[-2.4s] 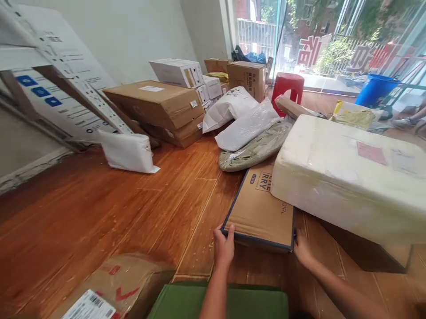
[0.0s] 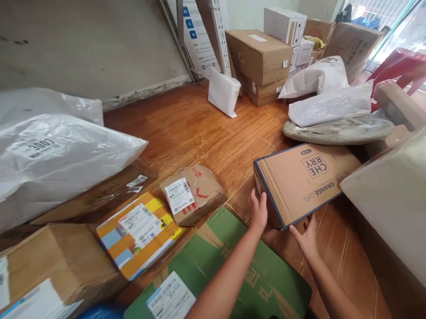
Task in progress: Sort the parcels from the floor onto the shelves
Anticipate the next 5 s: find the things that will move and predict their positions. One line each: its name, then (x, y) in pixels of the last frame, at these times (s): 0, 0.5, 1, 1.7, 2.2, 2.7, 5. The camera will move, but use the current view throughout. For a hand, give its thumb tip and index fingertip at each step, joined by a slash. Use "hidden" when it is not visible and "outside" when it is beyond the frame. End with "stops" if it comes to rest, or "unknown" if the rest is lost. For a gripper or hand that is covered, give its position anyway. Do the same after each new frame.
brown CHERRY cardboard box with dark blue edges: (303, 182) (299, 186) (275, 183) (305, 218) (278, 149) (257, 140) (234, 126)
left hand: (263, 193)/(254, 188) (258, 164)/(256, 160) (232, 174)/(228, 172) (281, 258)/(258, 196) unknown

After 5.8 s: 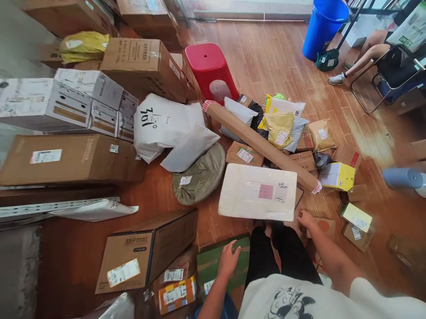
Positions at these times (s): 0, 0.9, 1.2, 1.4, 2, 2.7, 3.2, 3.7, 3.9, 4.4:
white foam box with pink label: (258, 192) (253, 197) (263, 208) (271, 210) (282, 194) (277, 189) (275, 182) (281, 183) (284, 183) (286, 182)
left hand: (236, 247)/(236, 241) (232, 209)/(236, 204) (236, 212)/(240, 208) unknown
right hand: (298, 215)/(299, 213) (286, 175)/(289, 174) (296, 193)/(299, 193) (302, 200)/(305, 201) (299, 217)/(303, 218) (291, 191)/(297, 190) (291, 191)/(296, 190) (291, 192)/(298, 191) (292, 192)/(300, 191) (292, 193)/(302, 192)

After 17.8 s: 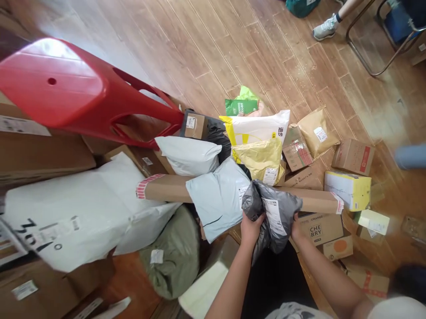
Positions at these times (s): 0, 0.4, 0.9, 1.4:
dark gray plastic mailer bag: (272, 215) (265, 219) (232, 213) (229, 190)
left hand: (262, 213)/(251, 204) (261, 227)/(255, 219) (214, 199)/(213, 191) (227, 211)/(213, 207)
right hand: (297, 212)/(283, 200) (281, 204)/(281, 207) unknown

